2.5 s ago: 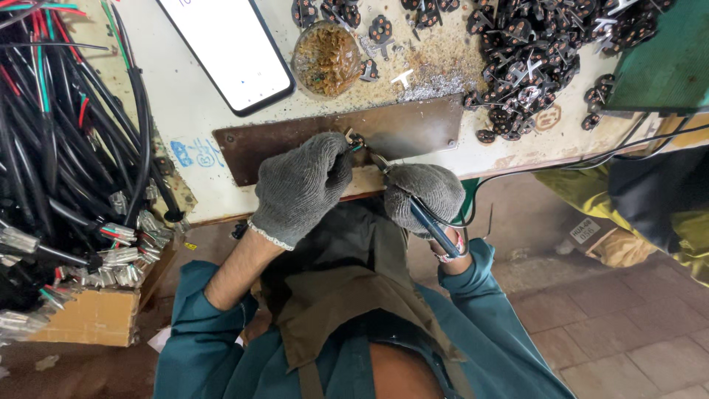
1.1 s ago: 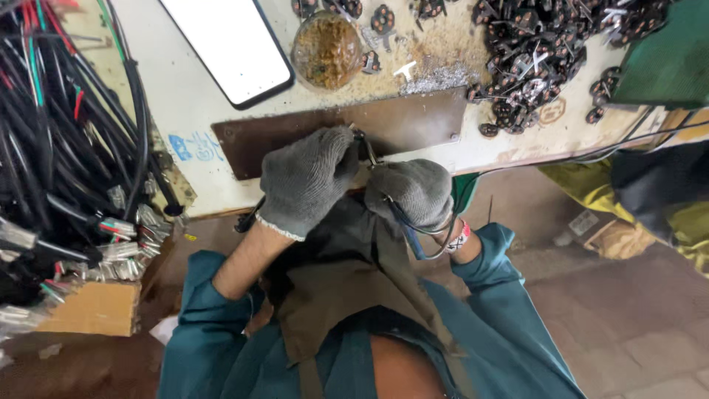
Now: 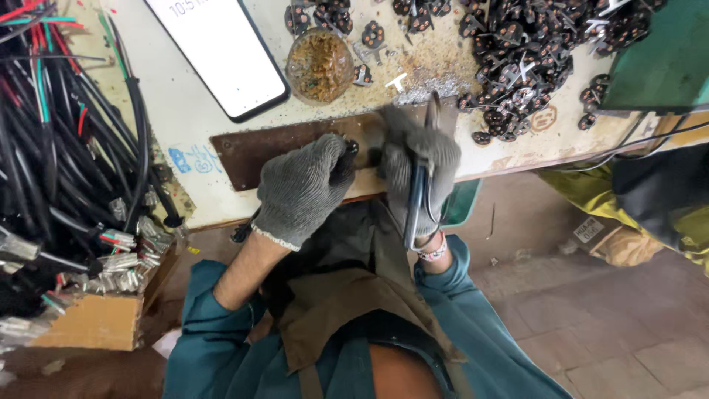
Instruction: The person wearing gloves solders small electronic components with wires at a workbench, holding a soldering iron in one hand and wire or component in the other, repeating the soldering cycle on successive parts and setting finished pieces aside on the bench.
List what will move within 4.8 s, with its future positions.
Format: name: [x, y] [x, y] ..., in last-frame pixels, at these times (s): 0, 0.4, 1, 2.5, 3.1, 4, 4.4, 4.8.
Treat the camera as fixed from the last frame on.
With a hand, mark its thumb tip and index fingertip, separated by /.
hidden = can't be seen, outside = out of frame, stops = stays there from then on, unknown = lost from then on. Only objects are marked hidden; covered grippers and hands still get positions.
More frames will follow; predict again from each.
blue-handled soldering iron: [420, 183] [381, 221] [419, 198] [396, 196] [400, 203] [413, 200] [410, 218] [408, 219]
black cable with red and green wires: [290, 194] [290, 196] [305, 194] [296, 187] [302, 194] stops
small round black connector: [351, 147] [347, 144] [344, 146] [329, 127] [356, 152] stops
left hand: [352, 162]/[340, 155] [345, 154]/[337, 154] [342, 180]/[340, 172] [334, 180]/[331, 172] [348, 164]/[343, 153] [344, 164]/[340, 153] [347, 168]/[341, 153] [350, 168]/[348, 157]
right hand: [392, 150]/[401, 142] [354, 194]/[355, 185] [359, 182]/[368, 169] [359, 170]/[377, 162] [362, 171]/[385, 159] [369, 191]/[394, 160] [385, 193]/[388, 186] [377, 201]/[386, 189]

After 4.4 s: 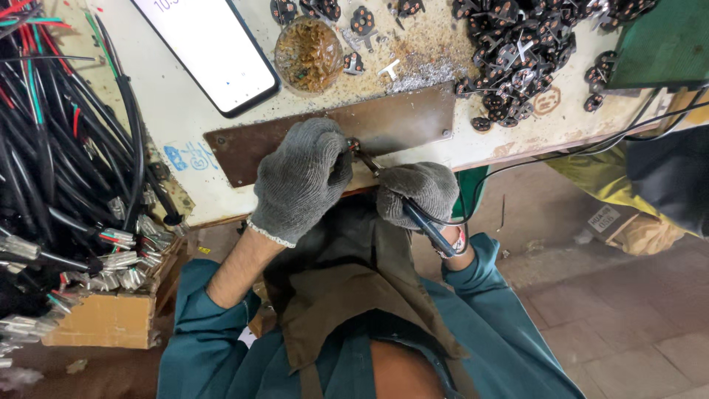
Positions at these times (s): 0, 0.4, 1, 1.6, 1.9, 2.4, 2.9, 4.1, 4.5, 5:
blue-handled soldering iron: [412, 209] [410, 210] [413, 206] [404, 212] [405, 201] [460, 200] [440, 189] [420, 186] [428, 178] [441, 185]
black cable with red and green wires: [299, 186] [302, 188] [302, 183] [302, 182] [303, 181] [302, 184] [278, 177] [290, 199] hidden hidden
black cable with red and green wires: [138, 150] [138, 150] [138, 150] [138, 150] [138, 150] [138, 150] [138, 150] [138, 150] [208, 187] [291, 232]
small round black connector: [352, 145] [353, 144] [354, 143] [352, 143] [353, 142] [352, 146] [324, 138] [348, 166] hidden hidden
left hand: [346, 160]/[339, 145] [349, 160]/[346, 149] [347, 159]/[344, 150] [348, 162]/[346, 150] [345, 157]/[342, 146] [351, 156]/[343, 152] [317, 146]/[311, 145] [300, 197]/[297, 172] [185, 132]/[124, 102] [324, 217]/[323, 190]
right hand: [386, 186]/[389, 177] [378, 193]/[386, 180] [390, 179]/[390, 173] [378, 187]/[381, 180] [372, 180]/[383, 171] [441, 143]/[441, 134] [413, 140]/[430, 131] [380, 157]/[404, 139] [401, 152]/[420, 149] [385, 173]/[394, 161]

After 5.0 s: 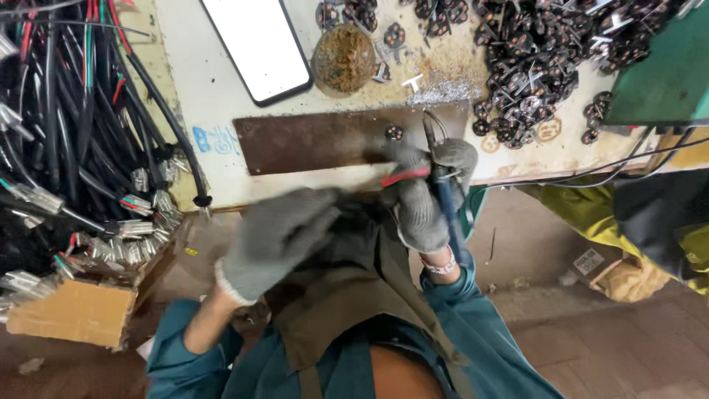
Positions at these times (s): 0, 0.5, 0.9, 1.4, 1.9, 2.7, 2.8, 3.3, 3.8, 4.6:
blue-handled soldering iron: [445, 199] [424, 204] [419, 226] [425, 208] [441, 205] [426, 200] [423, 213] [410, 222] [416, 217] [410, 218]
black cable with red and green wires: [305, 222] [309, 203] [306, 198] [310, 210] [303, 171] [306, 186] stops
small round black connector: [394, 133] [394, 133] [394, 133] [394, 133] [394, 133] [368, 146] stops
left hand: [335, 213]/[337, 187] [343, 192]/[341, 186] [340, 196]/[340, 180] [346, 202]/[347, 187] [336, 148]/[328, 152] [351, 163]/[349, 150] [353, 165]/[351, 148] [358, 166]/[354, 151] [361, 164]/[357, 153] [362, 165]/[361, 147]
right hand: [392, 184]/[403, 172] [381, 186]/[407, 160] [366, 201]/[373, 192] [360, 199]/[378, 178] [402, 166]/[411, 143] [389, 179]/[407, 167] [398, 189]/[408, 178] [387, 201]/[391, 188] [389, 193]/[394, 185] [385, 195]/[390, 188]

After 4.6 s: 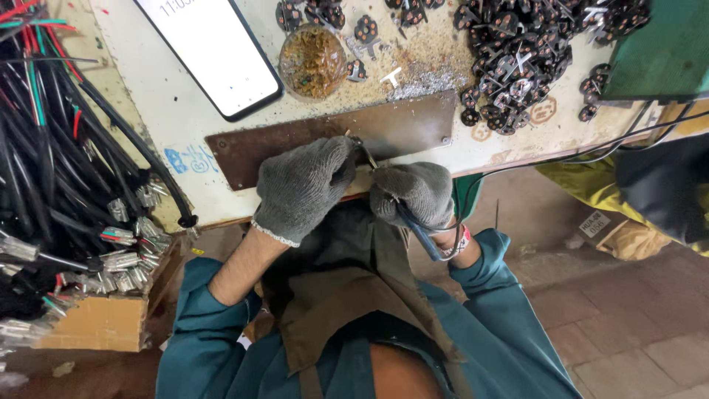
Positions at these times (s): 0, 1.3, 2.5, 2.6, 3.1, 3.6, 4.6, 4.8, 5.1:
blue-handled soldering iron: [404, 213] [415, 202] [435, 192] [425, 195] [405, 190] [403, 190] [412, 215] [408, 211] [399, 219]
black cable with red and green wires: [299, 191] [301, 197] [253, 156] [271, 196] [299, 195] [297, 187] [293, 184] [294, 184] [289, 189]
small round black connector: [354, 142] [340, 135] [259, 60] [295, 119] [353, 150] [357, 148] [352, 150] stops
left hand: [350, 163]/[348, 144] [341, 180]/[338, 170] [304, 113]/[292, 111] [328, 164]/[314, 152] [344, 173]/[341, 157] [346, 164]/[341, 156] [340, 160]/[336, 150] [344, 164]/[337, 154] [350, 161]/[342, 149]
right hand: [377, 190]/[382, 184] [358, 178]/[366, 169] [395, 155]/[396, 146] [383, 155]/[381, 145] [362, 160]/[389, 150] [359, 168]/[379, 149] [379, 188]/[381, 176] [379, 193]/[383, 181] [373, 206]/[373, 195]

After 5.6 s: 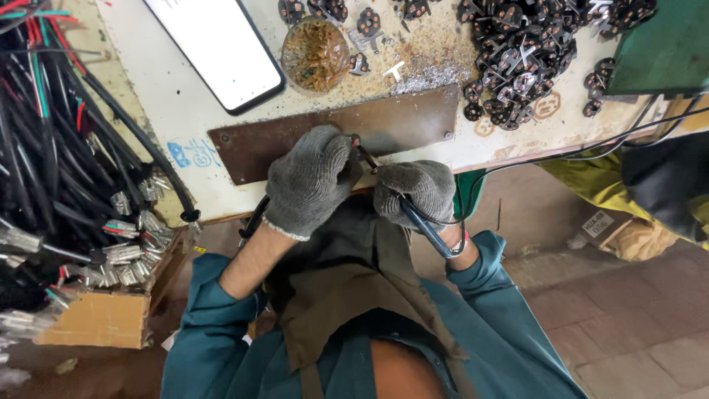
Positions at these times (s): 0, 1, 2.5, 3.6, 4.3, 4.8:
blue-handled soldering iron: [408, 208] [401, 213] [397, 202] [435, 171] [444, 201] [410, 205]
black cable with red and green wires: [290, 180] [291, 184] [272, 181] hidden hidden hidden
black cable with red and green wires: [138, 133] [138, 133] [138, 133] [138, 133] [156, 224] [299, 221]
small round black connector: [353, 141] [354, 146] [336, 141] hidden hidden hidden
small round black connector: [473, 111] [473, 111] [382, 128] hidden [380, 122] [380, 122]
left hand: [353, 166]/[345, 145] [355, 171]/[347, 149] [333, 151]/[332, 146] [353, 203]/[352, 151] [161, 203]/[164, 183] [343, 207]/[342, 193]
right hand: [377, 186]/[382, 177] [374, 196]/[376, 184] [388, 162]/[390, 143] [411, 143]/[436, 139] [395, 159]/[403, 144] [381, 176]/[382, 169]

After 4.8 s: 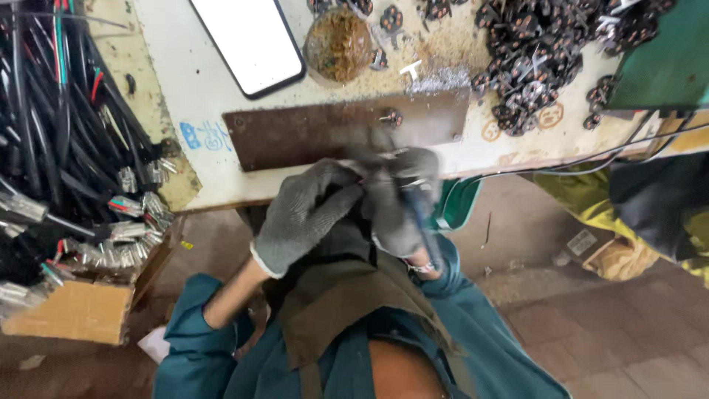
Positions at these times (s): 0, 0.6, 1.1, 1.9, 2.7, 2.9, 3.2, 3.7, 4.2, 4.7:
blue-handled soldering iron: [412, 205] [424, 201] [423, 199] [430, 198] [417, 180] [435, 180] [403, 183] [425, 209] [408, 211] [411, 210]
black cable with red and green wires: [305, 211] [313, 206] [314, 204] [305, 209] [267, 121] [275, 181] [290, 185] [295, 176] stops
small round black connector: [392, 117] [392, 117] [392, 117] [392, 117] [389, 124] [389, 126] [365, 131] stops
left hand: [348, 201]/[348, 187] [350, 193]/[349, 182] [339, 181]/[337, 173] [350, 195]/[350, 183] [327, 75]/[317, 75] [336, 127]/[321, 119] [351, 148]/[345, 141] [356, 154]/[352, 139] stops
right hand: [386, 174]/[387, 168] [360, 187]/[373, 171] [363, 183]/[407, 155] [376, 191]/[400, 167] [373, 141]/[409, 135] [391, 150]/[428, 140] [367, 160]/[400, 143] [392, 188]/[403, 176] [386, 188]/[388, 178] [389, 182]/[391, 177]

